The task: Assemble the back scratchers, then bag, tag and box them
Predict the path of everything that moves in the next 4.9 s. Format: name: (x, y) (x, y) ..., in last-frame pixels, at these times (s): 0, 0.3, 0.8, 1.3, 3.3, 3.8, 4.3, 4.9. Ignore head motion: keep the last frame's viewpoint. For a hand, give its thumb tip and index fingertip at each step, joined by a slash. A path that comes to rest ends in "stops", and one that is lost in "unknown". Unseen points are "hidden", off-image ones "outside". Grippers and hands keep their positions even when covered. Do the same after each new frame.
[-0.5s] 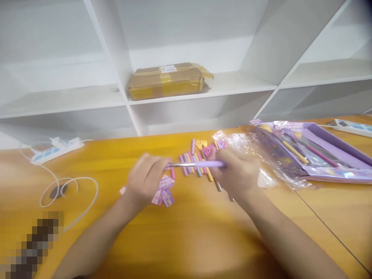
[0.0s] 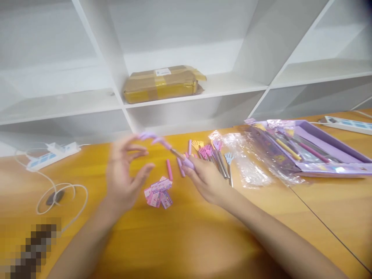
purple telescopic back scratcher: (171, 150) (174, 172) (179, 165) (177, 174) hidden hidden (213, 143) (192, 176)
left hand: (158, 165)/(150, 142) (180, 179)/(184, 180) (157, 167)/(160, 163) (167, 178)/(165, 173) unknown
right hand: (184, 166)/(186, 175) (174, 188)/(172, 186) (219, 155)/(199, 153) (196, 170)/(188, 171) unknown

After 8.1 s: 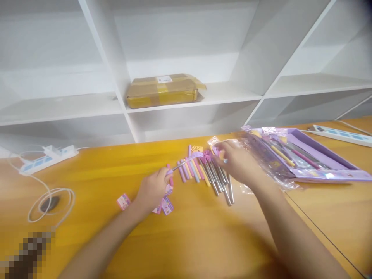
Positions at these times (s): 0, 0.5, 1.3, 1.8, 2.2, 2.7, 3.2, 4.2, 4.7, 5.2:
purple telescopic back scratcher: (177, 167) (203, 199) (200, 187) (202, 189) (229, 185) (213, 199) (212, 199) (217, 193) (220, 199) (218, 198)
clear plastic sleeve bag: hidden (249, 169) (229, 180) (195, 176) (181, 194) (163, 188) (179, 198) (169, 198) (169, 196) (171, 190)
left hand: (168, 174)/(169, 179) (193, 209)/(192, 211) (197, 210)/(201, 207) (197, 212)/(198, 215) (187, 200)/(190, 200) (189, 209)/(184, 207) (197, 214)/(196, 198) (196, 208)/(191, 194) (193, 201)/(185, 185) (192, 199)/(185, 182)
right hand: (215, 155)/(216, 149) (243, 172)/(250, 167) (233, 182)/(226, 182) (207, 198)/(202, 198) (230, 183)/(222, 189) (202, 204)/(199, 198) (201, 205)/(203, 208) (211, 188)/(208, 197) (218, 197)/(214, 206) (214, 196)/(212, 205)

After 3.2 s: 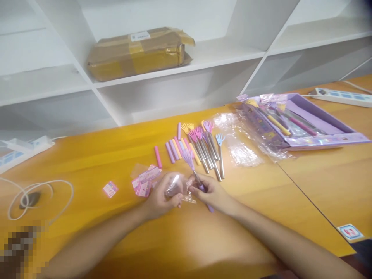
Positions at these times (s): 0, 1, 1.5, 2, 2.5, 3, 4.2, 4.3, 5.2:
purple telescopic back scratcher: (198, 180) (204, 172) (207, 178) (205, 177) (205, 179) (200, 183) (181, 176) stops
clear plastic sleeve bag: (164, 182) (153, 184) (154, 181) (156, 174) (160, 174) (160, 174) (153, 168) (154, 168) (154, 172)
left hand: (183, 196)/(183, 180) (182, 190)/(177, 176) (179, 184)/(171, 167) (178, 181)/(172, 165) (179, 185)/(176, 168) (182, 187)/(178, 173) (168, 173)/(167, 171) (169, 173)/(168, 171) (167, 171)/(171, 172)
right hand: (186, 188)/(190, 189) (197, 169)/(195, 177) (204, 177)/(202, 185) (201, 176)/(199, 184) (199, 178)/(195, 185) (195, 182)/(193, 187) (194, 180)/(194, 186) (193, 179)/(194, 186) (194, 178)/(198, 180)

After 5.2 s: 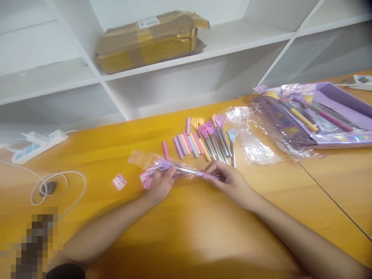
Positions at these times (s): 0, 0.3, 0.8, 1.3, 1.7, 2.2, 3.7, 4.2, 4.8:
purple telescopic back scratcher: (189, 172) (189, 172) (194, 167) (191, 168) (188, 171) (181, 169) (171, 166) (175, 166) (178, 165)
clear plastic sleeve bag: (162, 167) (162, 166) (164, 160) (166, 160) (156, 159) (155, 160) (164, 162) (171, 161) (173, 160)
left hand: (175, 166)/(179, 168) (176, 167)/(185, 170) (170, 160)/(172, 160) (174, 163)/(177, 166) (180, 167)/(183, 171) (177, 169)/(177, 168) (183, 172)/(185, 174) (189, 179)/(192, 182) (190, 181)/(190, 177)
right hand: (204, 175)/(207, 177) (203, 177)/(208, 179) (208, 172)/(212, 173) (206, 173)/(210, 175) (201, 177)/(209, 176) (203, 180)/(208, 170) (208, 187)/(205, 187) (203, 193)/(206, 188) (204, 202)/(199, 202)

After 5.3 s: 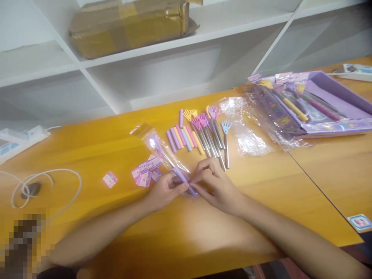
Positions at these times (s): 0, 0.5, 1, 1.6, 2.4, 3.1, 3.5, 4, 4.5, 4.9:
clear plastic sleeve bag: (164, 157) (166, 160) (169, 159) (167, 157) (166, 157) (165, 157) (172, 157) stops
left hand: (190, 184)/(189, 182) (183, 176)/(184, 174) (188, 182)/(189, 178) (191, 190)/(188, 181) (195, 197)/(193, 184) (193, 194)/(190, 182) (194, 198)/(190, 186) (192, 194)/(190, 192) (190, 192)/(188, 195) (188, 193)/(189, 190)
right hand: (193, 184)/(193, 184) (203, 221)/(194, 191) (192, 199)/(190, 195) (190, 194)/(189, 187) (188, 197)/(190, 179) (190, 197)/(203, 197) (191, 194)/(194, 203) (192, 193)/(189, 207) (193, 189)/(188, 208) (195, 189)/(191, 209)

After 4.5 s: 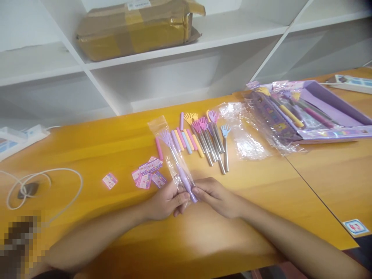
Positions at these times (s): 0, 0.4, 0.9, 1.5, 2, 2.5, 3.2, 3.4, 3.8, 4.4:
purple telescopic back scratcher: (178, 166) (178, 166) (178, 166) (195, 199) (191, 211) (191, 216) (189, 217) (186, 216) (173, 219) (169, 223)
clear plastic sleeve bag: (173, 160) (174, 159) (175, 158) (195, 193) (190, 204) (190, 209) (187, 210) (184, 210) (172, 211) (167, 215)
left hand: (190, 194)/(188, 197) (189, 195)/(189, 193) (190, 196)/(189, 191) (200, 247)/(193, 238) (173, 170)/(184, 162) (175, 170)/(178, 162) (172, 164)/(173, 163) (169, 159)/(169, 161) (157, 155)/(157, 154) (156, 157)/(159, 153)
right hand: (194, 191)/(189, 210) (196, 191)/(191, 211) (196, 192)/(191, 207) (198, 184)/(187, 178) (183, 203)/(189, 208) (183, 211)/(190, 216) (182, 211)/(185, 212) (187, 199)/(180, 204) unknown

